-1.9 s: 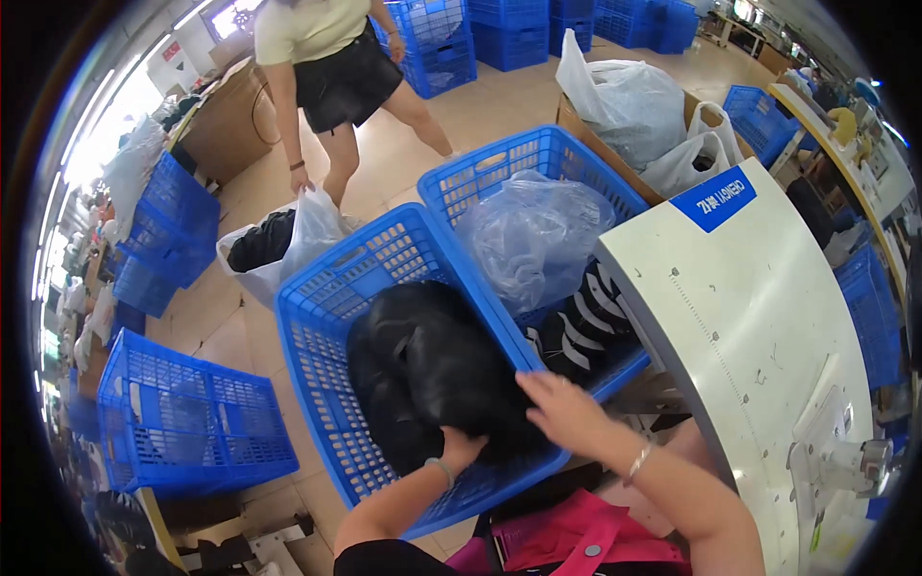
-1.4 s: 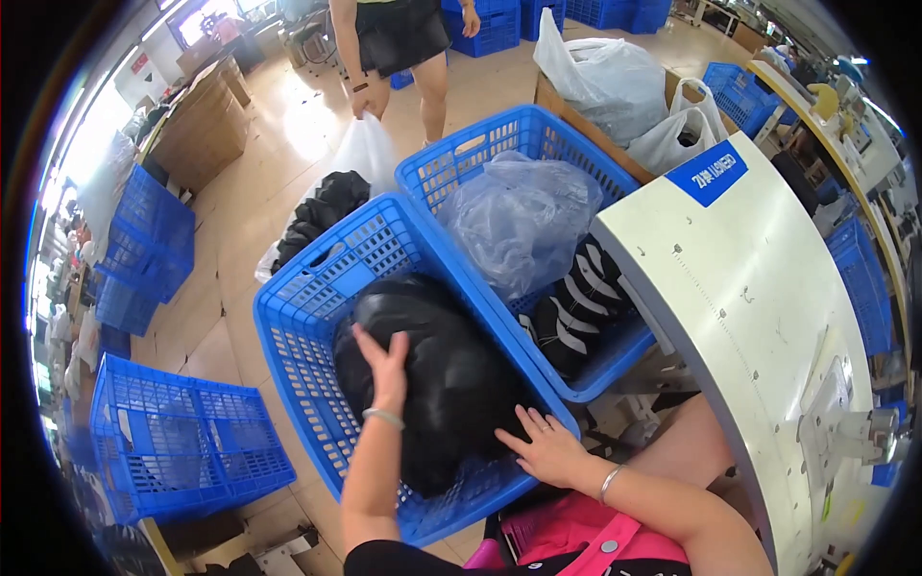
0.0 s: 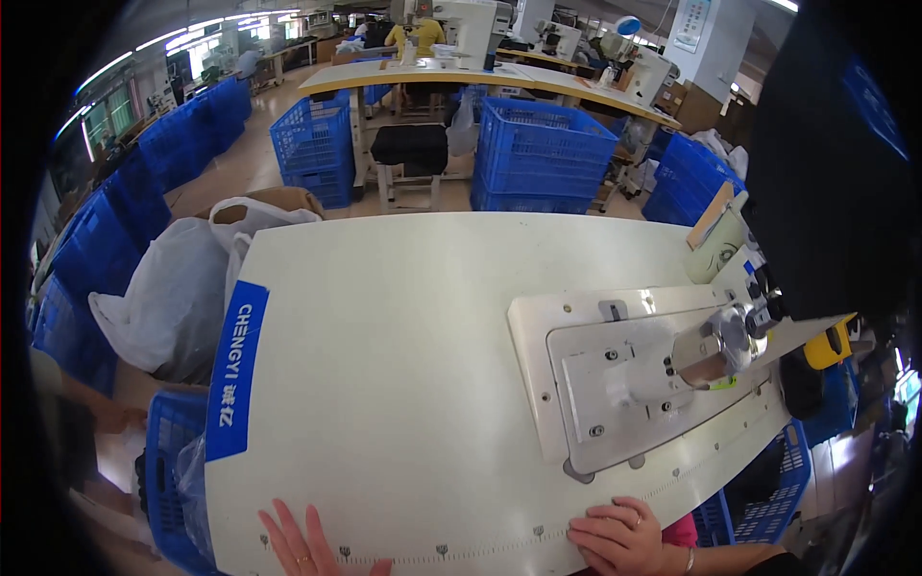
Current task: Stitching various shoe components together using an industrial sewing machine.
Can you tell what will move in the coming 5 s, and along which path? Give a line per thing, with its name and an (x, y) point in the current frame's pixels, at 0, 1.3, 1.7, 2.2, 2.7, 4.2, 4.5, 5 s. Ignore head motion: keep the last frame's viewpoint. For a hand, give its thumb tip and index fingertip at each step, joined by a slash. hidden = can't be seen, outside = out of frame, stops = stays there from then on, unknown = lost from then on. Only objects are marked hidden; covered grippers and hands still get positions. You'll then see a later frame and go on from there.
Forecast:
left hand: (390, 557)/(304, 507) (408, 543)/(347, 504) stops
right hand: (582, 545)/(571, 534) (629, 510)/(617, 496) (621, 514)/(610, 503) (612, 521)/(604, 508) (609, 520)/(600, 511) (568, 538)/(558, 524) (553, 529)/(544, 515) (531, 531)/(526, 525)

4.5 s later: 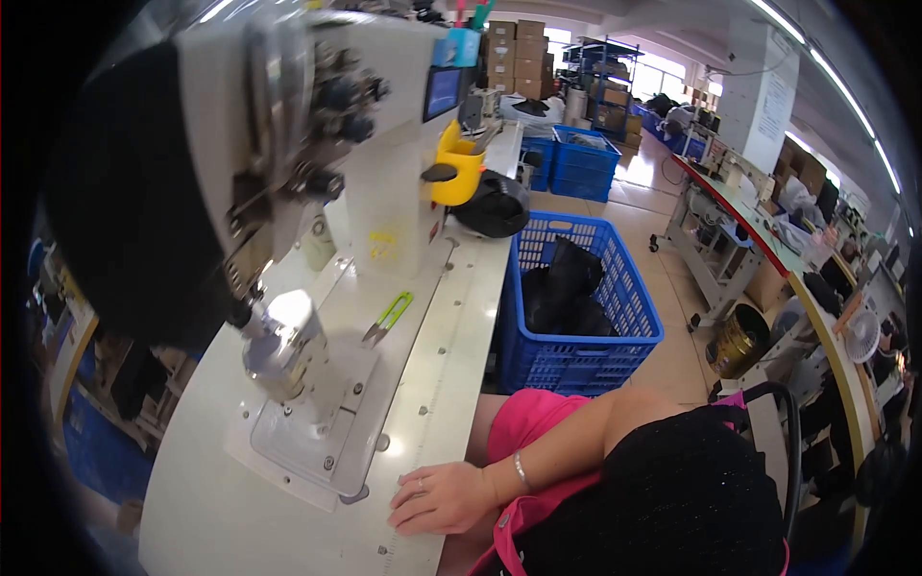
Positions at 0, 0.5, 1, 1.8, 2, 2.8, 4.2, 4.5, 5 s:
stack of black patterned shoe uppers: (572, 271) (572, 271) (572, 271) (572, 271) (572, 271) (601, 272) (493, 195) stops
left hand: outside outside (437, 535)/(403, 531) (502, 394)/(486, 349) (483, 389)/(483, 350) (503, 397)/(495, 340) (513, 275)/(503, 222) (491, 251)/(489, 198) (491, 365)/(486, 315)
right hand: (425, 525)/(401, 529) (410, 546)/(400, 547) (535, 402)/(515, 397) (571, 333)/(566, 312) (550, 292)/(539, 280) (575, 287)/(575, 287) (508, 215)/(514, 198) (521, 230)/(519, 225) (530, 317)/(544, 299)

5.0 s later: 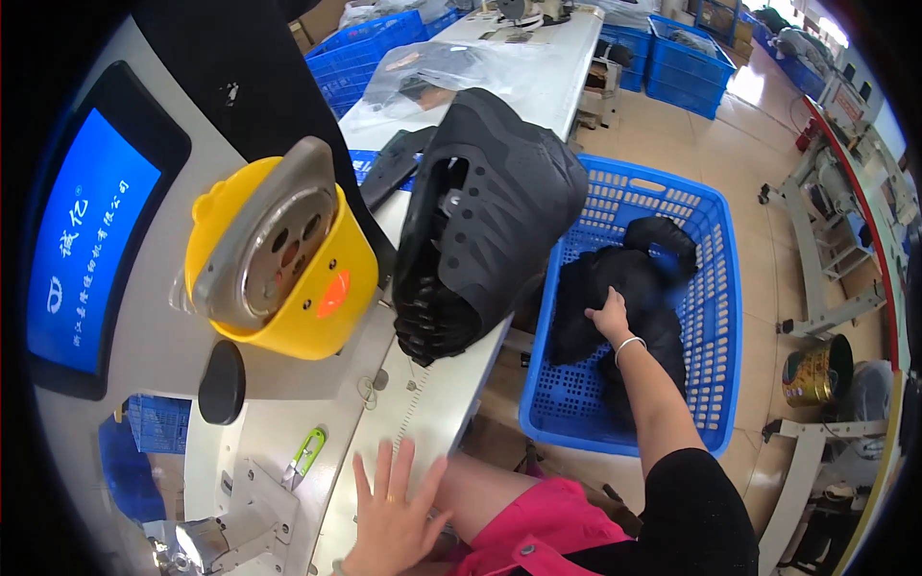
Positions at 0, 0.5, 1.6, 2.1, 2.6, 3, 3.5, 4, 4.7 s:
bundle of black shoe uppers: (598, 292) (600, 330) hidden hidden hidden hidden hidden hidden (596, 349)
left hand: (444, 511)/(443, 457) (436, 520)/(449, 474) outside outside (312, 575)/(311, 568) outside outside outside outside
right hand: (587, 312)/(612, 285) (569, 357)/(592, 345) (421, 566)/(373, 565) (408, 558)/(373, 558) (421, 561)/(400, 572) (402, 568)/outside (411, 575)/outside outside outside

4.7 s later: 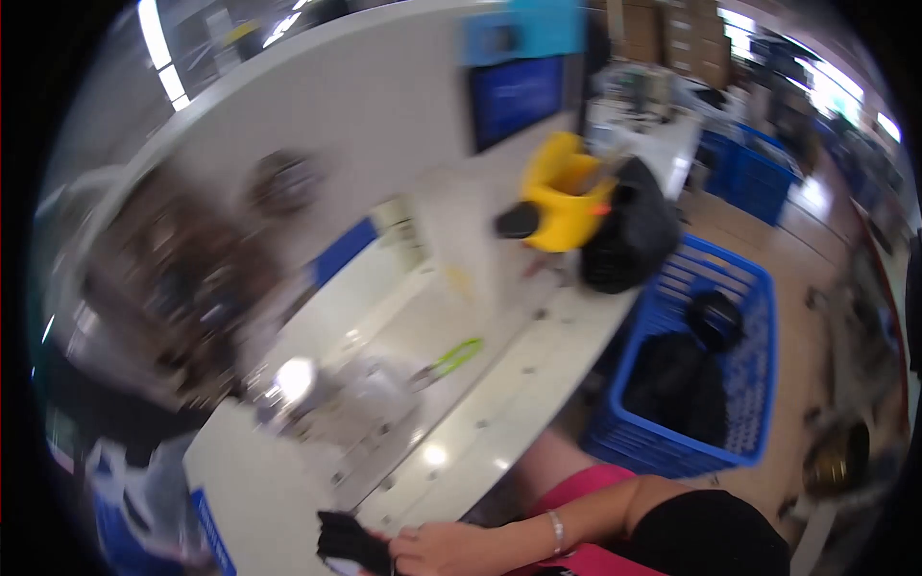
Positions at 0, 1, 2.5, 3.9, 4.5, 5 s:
stack of curved black-and-white fabric pieces: (353, 544) hidden (422, 531) (395, 529) (335, 523) (319, 474)
single curved black-and-white fabric piece: hidden hidden hidden (406, 511) (424, 452) (430, 473)
left hand: (357, 571)/(364, 535) (251, 560)/(266, 510) (400, 549)/(394, 496) (431, 533)/(400, 503) (351, 534)/(321, 500) (371, 496)/(303, 458)
right hand: outside/(411, 573) (452, 562)/(457, 545) (506, 510)/(494, 499) (457, 544)/(444, 503) (470, 482)/(445, 471) (473, 498)/(441, 456)

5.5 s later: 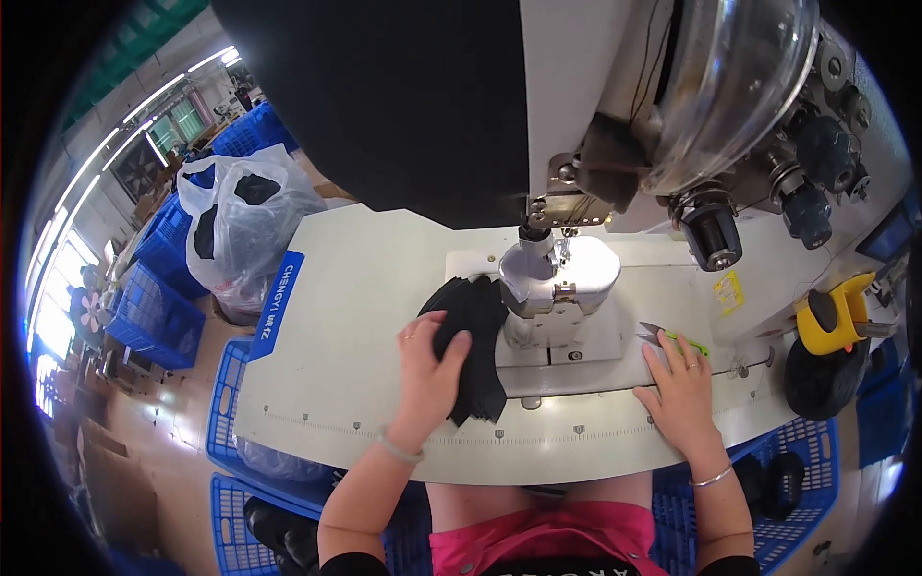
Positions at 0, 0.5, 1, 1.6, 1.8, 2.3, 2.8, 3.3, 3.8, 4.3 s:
stack of curved black-and-white fabric pieces: (470, 346) (474, 378) stops
single curved black-and-white fabric piece: (473, 346) (473, 376) stops
single black shoe upper: hidden (839, 374) (842, 376) (820, 398) (759, 449) (613, 414) (599, 412) (608, 416) (581, 329) (578, 329)
left hand: (466, 346)/(448, 324) (483, 354)/(466, 297) (482, 345)/(467, 291) (483, 345)/(471, 292) (484, 345)/(472, 295) (490, 345)/(474, 291) (491, 344)/(477, 292) (490, 349)/(484, 301) (495, 353)/(490, 289) (491, 364)/(496, 297)
right hand: (638, 394)/(647, 351) (830, 391)/(856, 375) (819, 384)/(837, 372) (826, 438)/(836, 419) (783, 467)/(785, 446) (660, 404)/(639, 381) (610, 401)/(588, 372) (610, 393)/(593, 379) (599, 349)/(593, 326) (602, 346)/(582, 319)

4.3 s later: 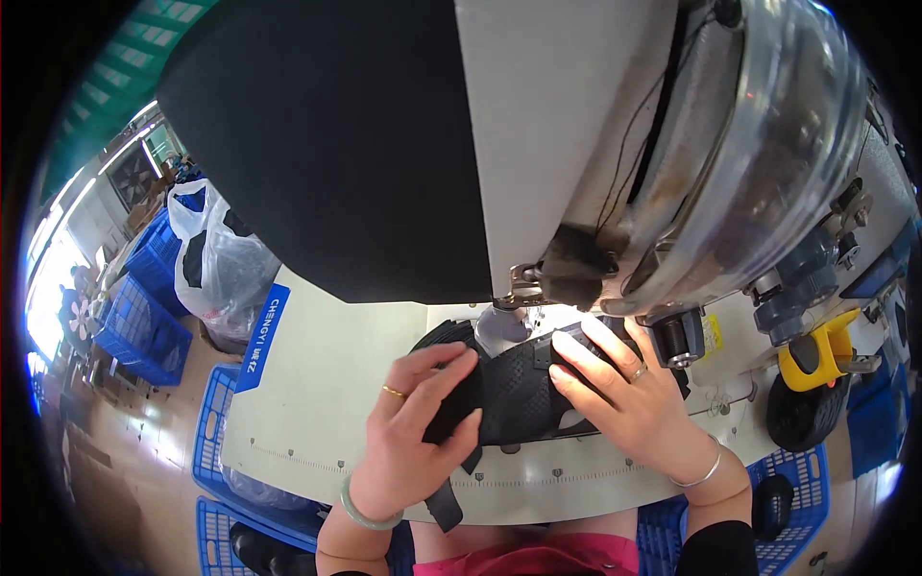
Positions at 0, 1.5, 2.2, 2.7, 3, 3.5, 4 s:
single curved black-and-white fabric piece: (448, 425) (464, 421) (473, 417) (473, 433) (471, 433) (466, 429) (446, 437)
left hand: (469, 416)/(472, 354) (507, 388)/(525, 362) (505, 390)/(527, 356) (499, 389)/(523, 359) (497, 402)/(523, 367) (495, 384)/(520, 349) (487, 362)/(507, 337)
right hand: (579, 397)/(559, 373) (606, 389)/(560, 363) (609, 381)/(563, 358) (583, 394)/(570, 380) (581, 394)/(568, 377) (575, 379)/(562, 356) (575, 377)/(553, 355)

